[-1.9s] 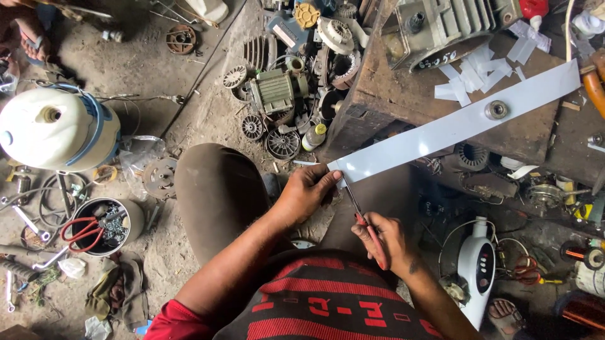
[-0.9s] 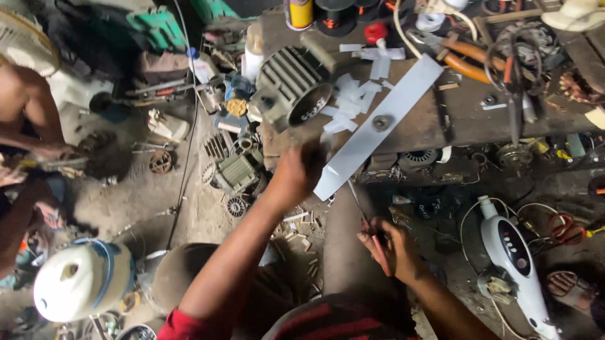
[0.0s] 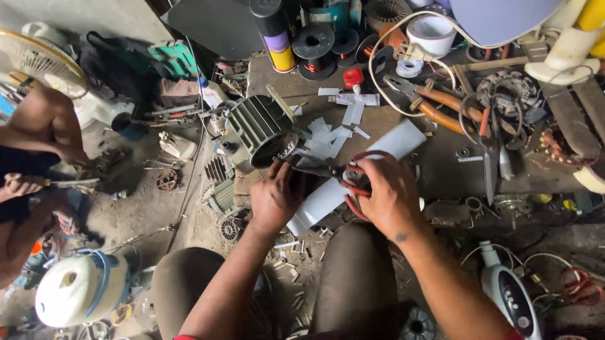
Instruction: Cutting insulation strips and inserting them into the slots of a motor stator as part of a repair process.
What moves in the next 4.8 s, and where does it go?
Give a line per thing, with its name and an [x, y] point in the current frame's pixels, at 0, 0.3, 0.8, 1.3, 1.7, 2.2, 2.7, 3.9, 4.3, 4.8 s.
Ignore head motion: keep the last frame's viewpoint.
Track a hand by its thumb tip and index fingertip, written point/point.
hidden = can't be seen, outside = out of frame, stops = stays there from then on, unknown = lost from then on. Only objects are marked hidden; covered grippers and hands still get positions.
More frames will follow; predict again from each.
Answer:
red-handled scissors: [348, 178] [357, 180] [369, 195] [412, 153] [410, 147] stops
long white insulation strip: [340, 189] [340, 189] [340, 189] [338, 242] [315, 270] stops
small folded insulation piece: hidden hidden hidden hidden hidden [290, 182] hidden [313, 159] [297, 169] [262, 221]
round metal bearing: [353, 176] [353, 176] [376, 200] hidden hidden hidden hidden hidden hidden hidden
left hand: [299, 182]/[295, 160] [291, 171]/[294, 164] [289, 225]/[304, 223] [319, 291]/[335, 272] [260, 174]/[218, 114] [230, 184]/[211, 158] [242, 200]/[230, 174] [217, 212]/[209, 192] [238, 213]/[241, 204] [256, 209]/[261, 210]
right hand: [349, 186]/[353, 162] [350, 192]/[359, 171] [369, 208]/[376, 187] [412, 159]/[426, 145] [374, 145]/[384, 130] [315, 190]/[312, 191] [285, 180]/[282, 180] [321, 157]/[317, 149] [305, 166]/[296, 156] [266, 216]/[261, 211]

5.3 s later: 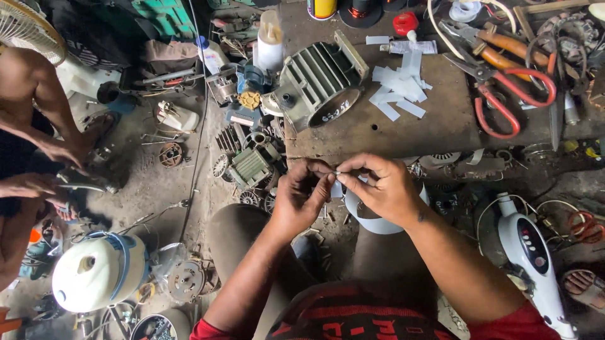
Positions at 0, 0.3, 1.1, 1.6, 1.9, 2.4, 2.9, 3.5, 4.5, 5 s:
large dark metal scissors: [555, 80] [555, 80] [555, 80] [555, 80] [555, 80] [555, 80] [555, 80] [544, 83] [479, 104] [400, 120]
small folded insulation piece: [337, 185] [339, 188] [336, 177] [334, 182] [336, 185] [334, 188] [338, 190] hidden [378, 138] [378, 135]
left hand: [334, 175]/[333, 175] [335, 177]/[338, 179] [331, 176]/[330, 174] [329, 177]/[328, 176] [328, 178]/[329, 178] [328, 184]/[326, 183] [330, 184]/[331, 184] [345, 159]/[346, 150] [380, 167]/[380, 138] [370, 165]/[372, 139]
right hand: [341, 178]/[339, 171] [344, 183]/[344, 176] [341, 175]/[337, 170] [339, 181]/[336, 176] [340, 178]/[336, 181] [338, 181]/[332, 183] [344, 186]/[341, 184] [538, 114]/[553, 98] [454, 128]/[488, 52] [400, 149]/[425, 97]

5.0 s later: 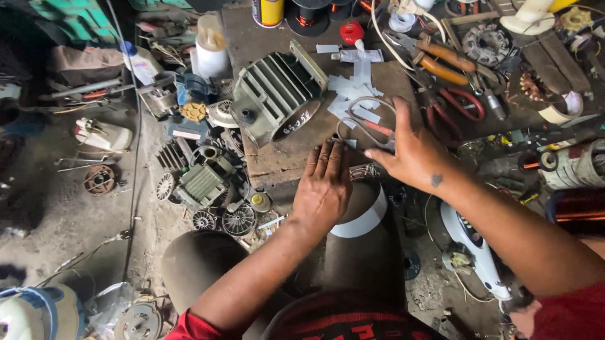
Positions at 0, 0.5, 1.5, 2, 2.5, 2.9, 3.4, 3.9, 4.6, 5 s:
large dark metal scissors: [376, 128] [374, 129] [399, 110] [410, 109] [400, 107] [398, 104] hidden hidden [361, 141] [348, 111]
small folded insulation piece: [350, 144] [348, 140] hidden hidden hidden hidden hidden hidden [334, 149] [333, 146]
left hand: [347, 175]/[346, 148] [344, 172]/[344, 149] [350, 155]/[357, 145] [344, 157]/[349, 151] [348, 155]/[350, 149] [354, 159]/[360, 153] [367, 161]/[368, 156] unknown
right hand: [372, 155]/[390, 102] [370, 150]/[391, 114] [373, 130]/[407, 60] [387, 132]/[425, 68] [372, 128]/[410, 63] [379, 136]/[409, 80] unknown

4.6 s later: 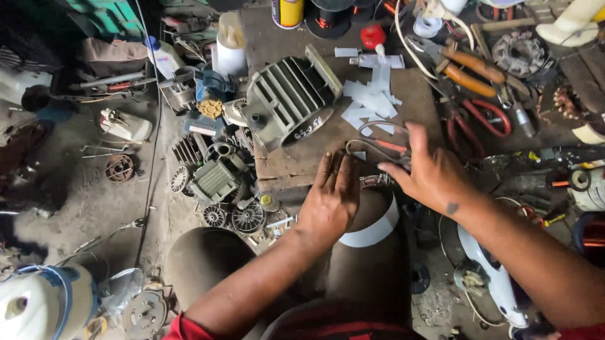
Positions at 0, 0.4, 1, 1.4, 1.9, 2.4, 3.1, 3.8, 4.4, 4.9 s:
finned motor stator housing: [293, 99] [293, 99] [293, 99] [293, 99] [293, 99] [293, 99] [293, 99] [294, 132] [284, 123] [288, 128]
large dark metal scissors: [388, 147] [374, 114] [412, 117] stops
small folded insulation piece: [358, 155] [357, 152] [361, 193] [343, 200] [323, 195] [340, 205] [348, 202] [342, 160] hidden hidden
left hand: [347, 185]/[356, 163] [354, 171]/[357, 161] [350, 200]/[353, 187] [331, 207]/[333, 200] [313, 200]/[316, 198] [337, 216]/[342, 207] [350, 206]/[347, 205] [316, 168]/[272, 99] [270, 142]/[253, 123] [275, 139]/[260, 122]
right hand: [389, 169]/[408, 126] [366, 139]/[389, 86] [371, 211]/[378, 202] [357, 219]/[355, 200] [343, 216]/[342, 198] [345, 215]/[345, 208] [352, 212]/[352, 201] [346, 170]/[348, 159] [312, 151]/[312, 145] [309, 155]/[307, 152]

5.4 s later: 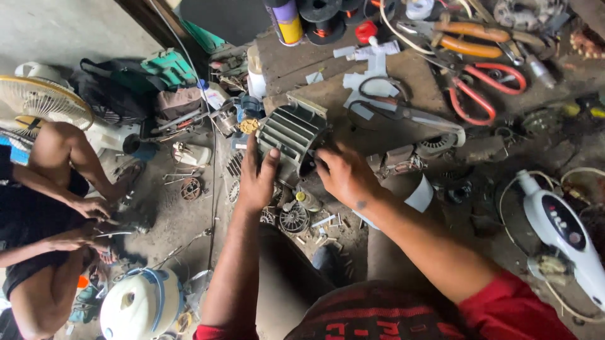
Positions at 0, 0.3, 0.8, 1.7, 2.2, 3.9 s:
finned motor stator housing: [291, 137] [287, 138] [278, 137] [291, 139] [302, 125] [303, 113]
large dark metal scissors: [399, 110] [399, 110] [399, 110] [397, 114] [439, 76] [417, 103]
small white insulation piece: [361, 110] [361, 110] [361, 110] [361, 110] [361, 110] [329, 237]
left hand: [277, 152]/[257, 134] [251, 143]/[250, 133] [248, 129]/[244, 125] [243, 139]/[248, 120] [302, 149]/[269, 112] [320, 228]/[322, 228]
right hand: [316, 166]/[317, 161] [309, 162]/[312, 150] [305, 153]/[305, 151] [416, 132]/[409, 107] [427, 116]/[431, 91] [330, 229]/[327, 223]

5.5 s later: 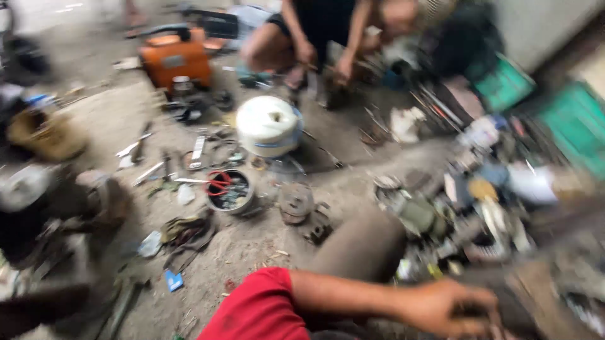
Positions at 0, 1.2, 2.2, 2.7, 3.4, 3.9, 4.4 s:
left hand: [480, 323]/[490, 320] outside outside outside outside outside outside
right hand: outside/[493, 329] outside outside outside outside outside outside

